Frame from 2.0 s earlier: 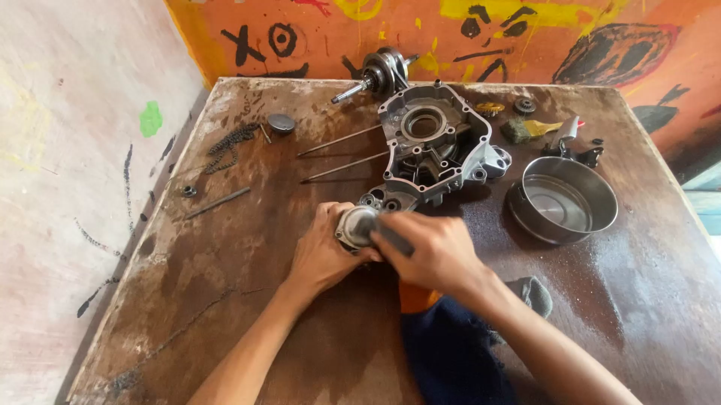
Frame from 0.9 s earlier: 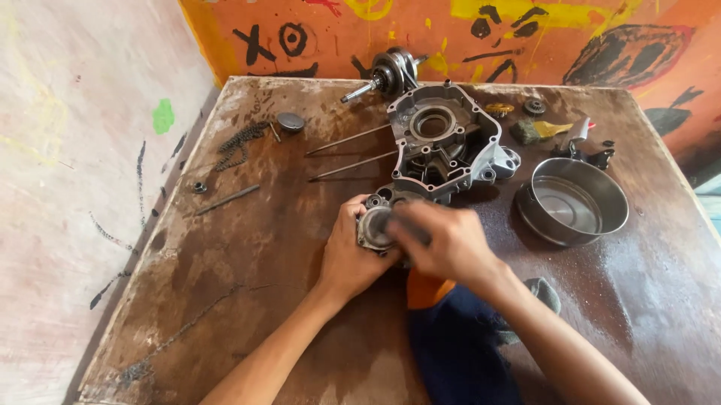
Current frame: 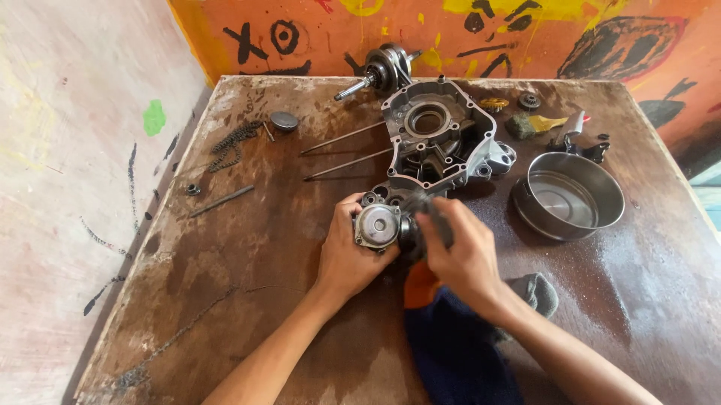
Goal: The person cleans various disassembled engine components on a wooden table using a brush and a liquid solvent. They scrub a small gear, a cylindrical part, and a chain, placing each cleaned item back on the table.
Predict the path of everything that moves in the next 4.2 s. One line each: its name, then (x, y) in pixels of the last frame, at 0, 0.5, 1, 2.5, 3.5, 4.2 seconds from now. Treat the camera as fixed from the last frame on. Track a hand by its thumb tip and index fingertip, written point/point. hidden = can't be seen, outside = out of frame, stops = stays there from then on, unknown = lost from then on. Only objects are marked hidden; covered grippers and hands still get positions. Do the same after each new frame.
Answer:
metal carburetor: (386, 228) (388, 228) (390, 229) (393, 236) (260, 110) (249, 84)
dark flat scrubbing stick: (437, 222) (407, 246) (406, 248) hidden hidden hidden
navy, orange and grey rag: (467, 335) (467, 335) (467, 335) (493, 331) (462, 276) hidden
left hand: (397, 244)/(361, 204) (403, 241)/(367, 203) (401, 244)/(367, 203) (397, 251)/(368, 218) (264, 113)/(236, 83) (255, 76)/(221, 58)
right hand: (420, 219)/(431, 205) (396, 245)/(391, 228) (395, 247)/(387, 226) (455, 386)/(453, 327) (273, 153)/(245, 69) (268, 88)/(257, 62)

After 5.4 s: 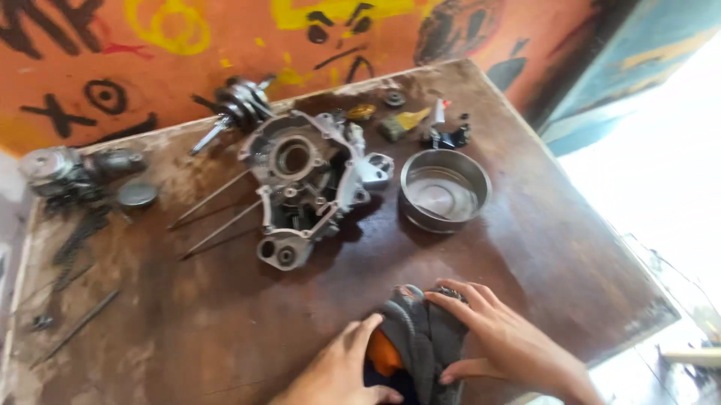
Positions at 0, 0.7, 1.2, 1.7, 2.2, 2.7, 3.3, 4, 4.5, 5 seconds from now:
navy, orange and grey rag: (415, 349) (538, 288) (527, 273) stops
yellow paintbrush with red tip: (409, 119) (409, 119) (409, 119) (398, 110) (403, 94) (466, 77) (457, 162) (335, 271) (347, 282) (344, 291)
small yellow gear with metal hub: (359, 113) (359, 113) (359, 113) hidden hidden hidden (372, 62) (264, 285) (272, 282) (273, 286)
left hand: (397, 391)/(377, 311) (522, 276)/(533, 216) (406, 143)/(406, 140) (378, 75)/(377, 67) (352, 119)/(366, 110) (365, 110)/(373, 93) (392, 77)/(372, 39) (234, 267)/(282, 267) (239, 270)/(282, 262) (233, 271)/(278, 266)
right hand: (445, 384)/(427, 297) (567, 259)/(557, 212) (419, 119)/(409, 93) (411, 119)/(409, 100) (422, 88)/(410, 73) (482, 60)/(451, 77) (446, 155)/(453, 149) (346, 249)/(354, 263) (356, 264)/(362, 275) (354, 277)/(362, 285)

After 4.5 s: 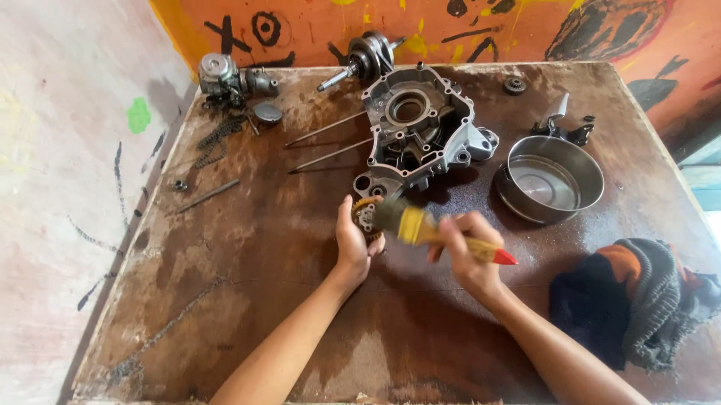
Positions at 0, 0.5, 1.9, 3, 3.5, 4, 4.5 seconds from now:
left hand: (345, 197)/(381, 202) (344, 193)/(379, 203) (359, 192)/(384, 197) (359, 192)/(384, 198) (359, 197)/(377, 192) (364, 206)/(385, 193) (354, 192)/(388, 195)
right hand: (452, 219)/(453, 231) (448, 228)/(452, 239) (449, 226)/(454, 236) (439, 237)/(446, 249) (445, 230)/(452, 240) (446, 238)/(453, 245) (441, 233)/(445, 237)

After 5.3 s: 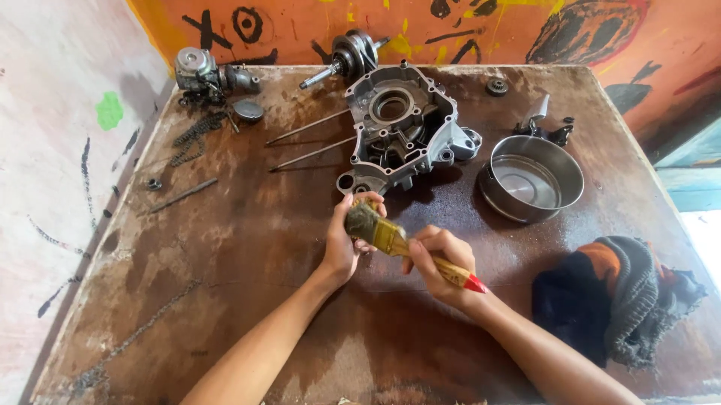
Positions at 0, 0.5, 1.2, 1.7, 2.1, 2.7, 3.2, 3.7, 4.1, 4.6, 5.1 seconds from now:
yellow paintbrush with red tip: (412, 250) (421, 240) (423, 232) (420, 245) (410, 257) (417, 238) (411, 248) (409, 252) (424, 234) (419, 237) (411, 252)
small yellow gear with metal hub: (362, 218) (353, 212) (353, 209) (356, 208) (349, 210) stops
left hand: (348, 196)/(378, 202) (332, 190)/(365, 198) stops

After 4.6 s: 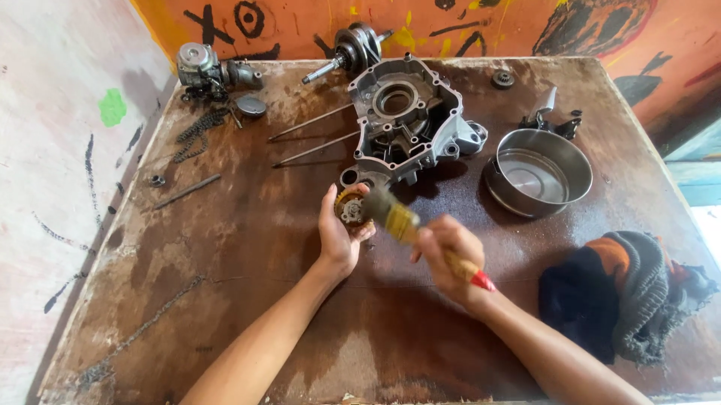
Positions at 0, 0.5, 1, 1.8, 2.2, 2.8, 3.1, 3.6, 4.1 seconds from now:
yellow paintbrush with red tip: (424, 236) (416, 250) (424, 250) (414, 259) (418, 256) (427, 232) (427, 234) (426, 247) (427, 242)
small yellow gear with metal hub: (353, 208) (355, 208) (359, 206) (367, 212) (373, 210) (364, 213) (370, 213) (371, 208) (363, 211)
left hand: (332, 188)/(365, 194) (334, 189)/(366, 196) (350, 187)/(358, 195) (346, 192)/(374, 197) (352, 188)/(382, 189) (345, 196)/(382, 201) (351, 190)/(383, 184) (348, 192)/(385, 183) (343, 193)/(379, 195)
right hand: (427, 235)/(431, 239) (424, 237)/(429, 243) (438, 239)/(436, 243) (413, 259)/(422, 265) (430, 242)/(437, 246) (427, 242)/(430, 249) (438, 230)/(443, 234) (434, 235)/(442, 243) (440, 234)/(447, 237)

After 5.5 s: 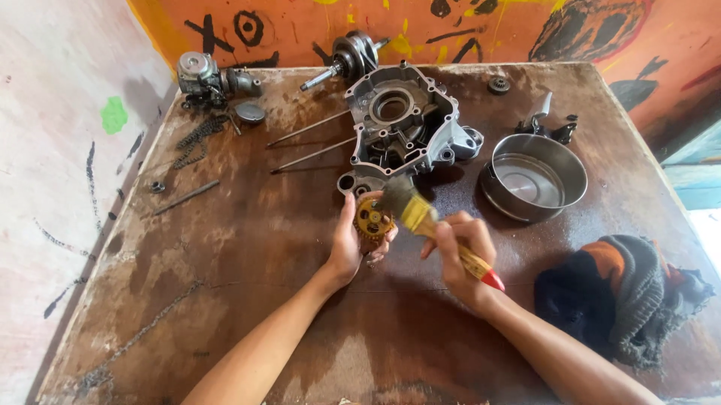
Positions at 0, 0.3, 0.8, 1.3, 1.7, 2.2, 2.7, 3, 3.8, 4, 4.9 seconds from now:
yellow paintbrush with red tip: (437, 231) (433, 237) (423, 240) (424, 247) (432, 235) (424, 247) (430, 247) (426, 248) (439, 228) (434, 236) (421, 257)
left hand: (342, 195)/(383, 197) (350, 198)/(382, 189) (349, 198)/(382, 196) (347, 197)/(385, 194) (350, 195)/(386, 208) (346, 202)/(380, 218) (346, 195)/(391, 224) (335, 195)/(389, 225) (336, 197)/(383, 201) (338, 198)/(389, 202) (348, 196)/(382, 208)
right hand: (445, 232)/(452, 238) (440, 234)/(448, 238) (438, 236)/(445, 238) (435, 241)/(445, 244) (441, 235)/(448, 238) (436, 241)/(443, 244) (438, 243)/(448, 248) (430, 258)/(438, 262) (443, 234)/(450, 236) (434, 251)/(448, 254) (428, 258)/(436, 261)

